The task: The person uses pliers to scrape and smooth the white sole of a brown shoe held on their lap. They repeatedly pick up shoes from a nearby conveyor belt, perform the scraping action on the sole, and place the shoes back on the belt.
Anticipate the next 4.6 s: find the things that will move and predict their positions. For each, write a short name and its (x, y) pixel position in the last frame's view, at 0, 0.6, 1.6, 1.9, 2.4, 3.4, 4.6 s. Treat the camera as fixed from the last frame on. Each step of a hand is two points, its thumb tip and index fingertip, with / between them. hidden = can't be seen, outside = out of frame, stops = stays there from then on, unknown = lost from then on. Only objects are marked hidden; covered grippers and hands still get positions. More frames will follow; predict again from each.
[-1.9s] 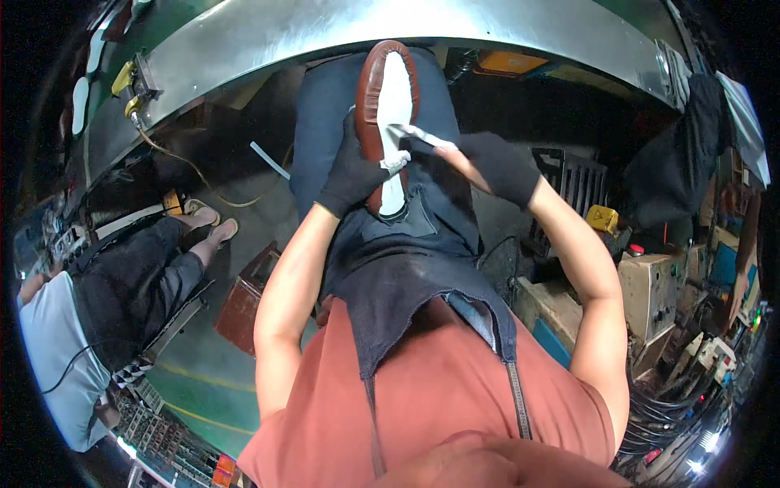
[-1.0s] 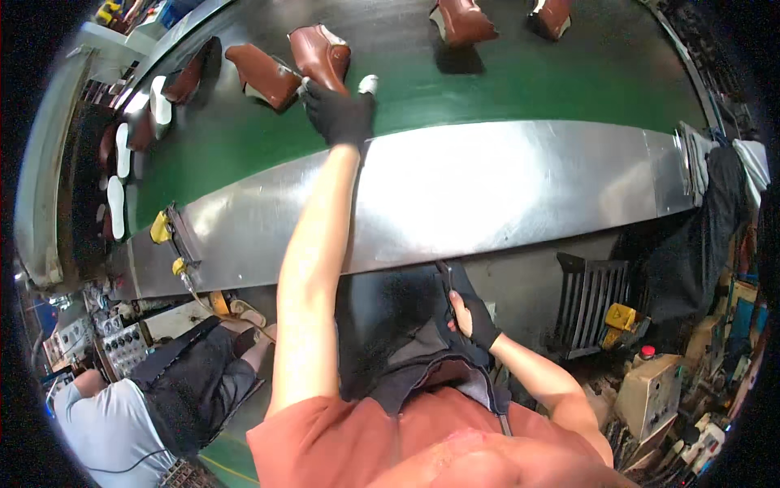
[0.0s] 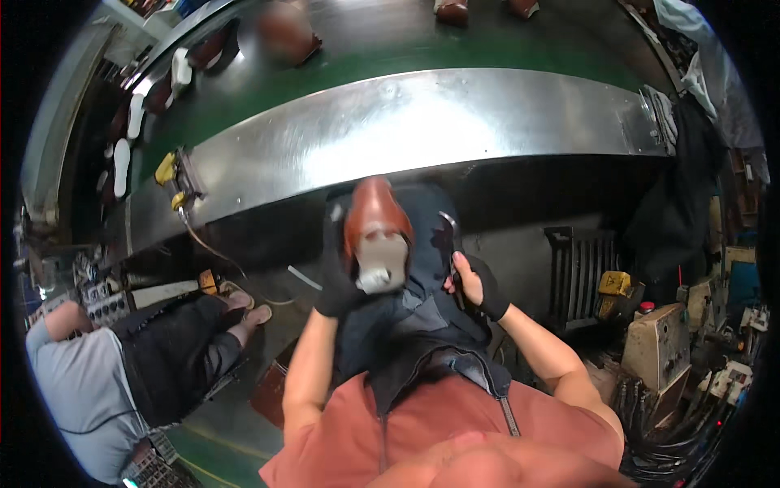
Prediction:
metal lasting pliers: (448, 244) (425, 242) (431, 381) (443, 384) (425, 262) (445, 253) (450, 293)
brown shoe with white sole: (377, 232) (390, 274) (393, 338) (401, 342) (387, 263) (418, 261) (407, 258)
left hand: (372, 240)/(367, 204) (371, 231)/(379, 214) (343, 324)/(400, 310) (410, 313)/(420, 313) (379, 255)/(385, 242) (416, 243)/(390, 215) (419, 287)/(408, 275)
right hand: (455, 254)/(447, 277) (437, 264)/(431, 288) (435, 376)/(437, 363) (441, 391)/(442, 372) (436, 291)/(437, 310) (462, 260)/(490, 261) (467, 300)/(482, 291)

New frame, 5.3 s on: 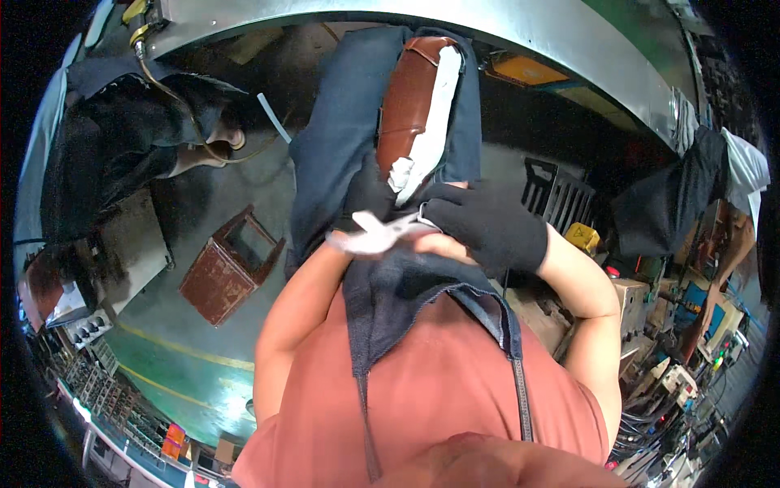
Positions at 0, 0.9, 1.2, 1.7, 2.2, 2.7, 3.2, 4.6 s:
metal lasting pliers: (388, 232) (467, 166) (425, 145) (437, 140) (454, 110) (481, 101) (469, 133) (457, 103)
brown shoe with white sole: (418, 116) (414, 116) (436, 107) (404, 79) (438, 102) (430, 91) (432, 97) hidden
left hand: (409, 178)/(392, 161) (382, 130)/(381, 126) (416, 164)/(394, 123) (398, 100)/(373, 76) (406, 104)/(404, 78) (431, 84)/(414, 66) (415, 88)/(411, 74) outside
right hand: (431, 238)/(437, 213) (485, 193)/(480, 200) (445, 159)/(468, 155) (455, 157)/(474, 146) (476, 132)/(487, 143) (496, 122)/(509, 127) (488, 156)/(495, 170) (463, 103)/(445, 126)

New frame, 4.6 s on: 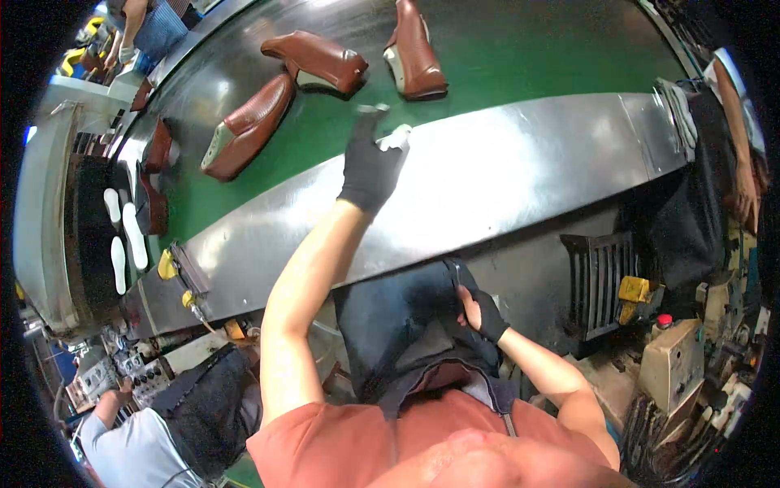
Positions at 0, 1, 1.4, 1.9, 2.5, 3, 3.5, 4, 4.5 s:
metal lasting pliers: (457, 283) (463, 292) (451, 365) (414, 374) (447, 427) (467, 431) (431, 322) (422, 339) (402, 375)
brown shoe with white sole: (317, 61) (325, 266) (396, 410) (398, 410) (392, 436) (408, 420) (409, 360) (415, 364) (415, 349)
left hand: (398, 124)/(370, 98) (278, 302)/(255, 277) (369, 351)/(379, 340) (361, 353)/(402, 331) (379, 417)/(402, 379) (399, 386)/(412, 366) (400, 332)/(396, 315) (395, 354)/(398, 331) (425, 329)/(410, 308)
right hand: (460, 287)/(456, 304) (468, 291)/(465, 313) (466, 384)/(460, 393) (427, 383)/(394, 384) (453, 421)/(449, 408) (462, 427)/(460, 412) (437, 320)/(443, 341) (434, 351)/(461, 345) (440, 388)/(453, 370)

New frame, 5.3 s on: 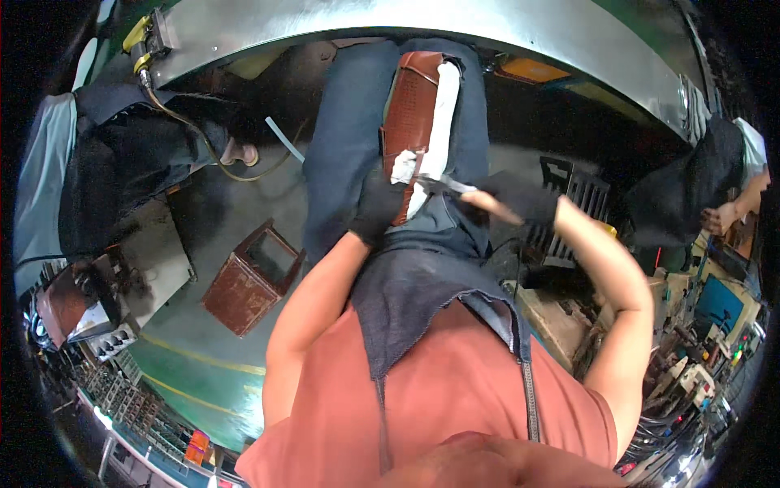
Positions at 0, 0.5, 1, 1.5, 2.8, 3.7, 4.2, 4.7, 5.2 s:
metal lasting pliers: (445, 185) (442, 182) (462, 197) (479, 176) (459, 135) (456, 155) (460, 107) (453, 110) (480, 151)
brown shoe with white sole: (418, 132) (420, 135) (422, 135) (419, 125) (409, 112) outside outside outside hidden
brown shoe with white sole: outside outside outside outside outside outside outside outside (361, 121)
left hand: (413, 170)/(408, 164) (395, 188)/(403, 181) (413, 207)/(392, 164) (398, 139)/(390, 118) (408, 110)/(405, 94) outside outside outside (327, 83)/(322, 58)
right hand: (470, 199)/(476, 195) (463, 199)/(475, 200) (482, 218)/(489, 208) (496, 200)/(498, 208) (476, 164)/(485, 172) (464, 155)/(447, 184) (464, 89)/(450, 116) (462, 102)/(444, 125) (490, 166)/(472, 196)

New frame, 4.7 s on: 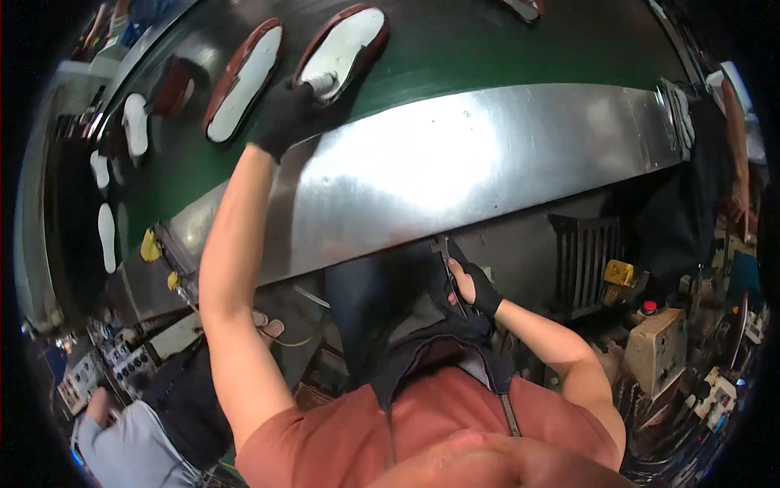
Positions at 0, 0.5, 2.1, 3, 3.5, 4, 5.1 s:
metal lasting pliers: (446, 265) (468, 324) (425, 320) (439, 314) (436, 337) (440, 346) (426, 406)
brown shoe with white sole: (341, 52) (372, 345) (406, 327) (417, 320) (414, 336) (416, 322) (417, 319)
left hand: (327, 97)/(324, 92) (339, 328)/(327, 307) (396, 312)/(392, 291) (411, 299)/(390, 280) (430, 350)/(405, 317) (432, 356)/(417, 341) (438, 351)/(419, 328)
right hand: (451, 261)/(443, 275) (476, 337)/(470, 352) (439, 341)/(439, 344) (452, 315)/(476, 330) (454, 351)/(464, 343) (456, 356)/(467, 344) (440, 403)/(447, 387)

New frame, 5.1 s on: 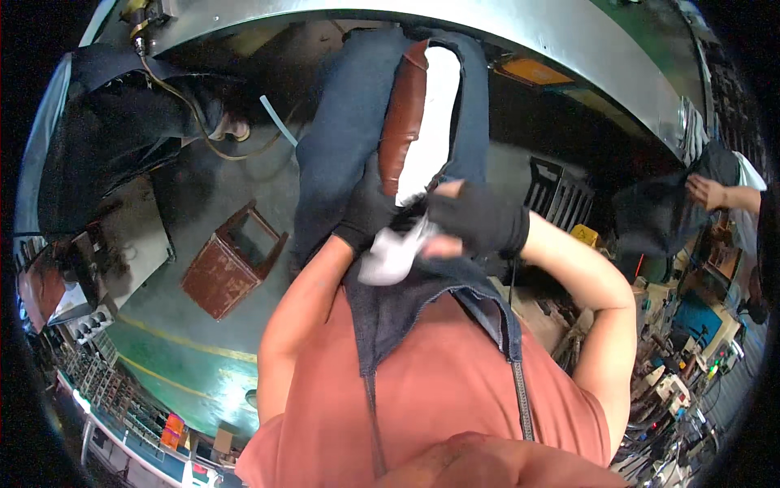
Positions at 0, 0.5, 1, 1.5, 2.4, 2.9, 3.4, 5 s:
metal lasting pliers: (400, 248) (490, 203) (449, 164) (439, 149) (468, 112) (443, 111) (450, 175) (426, 108)
brown shoe with white sole: (419, 122) (348, 167) (430, 123) (414, 98) (419, 111) (416, 116) outside hidden
brown shoe with white sole: hidden hidden hidden hidden hidden hidden outside (451, 113)
left hand: (419, 194)/(402, 158) (328, 189)/(304, 129) (424, 178)/(385, 126) (405, 129)/(376, 99) (417, 95)/(408, 75) (430, 148)/(412, 97) outside outside/(449, 37)
right hand: (423, 244)/(438, 222) (510, 226)/(521, 224) (464, 184)/(477, 186) (465, 161)/(482, 158) (484, 130)/(491, 138) (469, 135)/(464, 148) (464, 171)/(436, 188) (450, 128)/(415, 129)

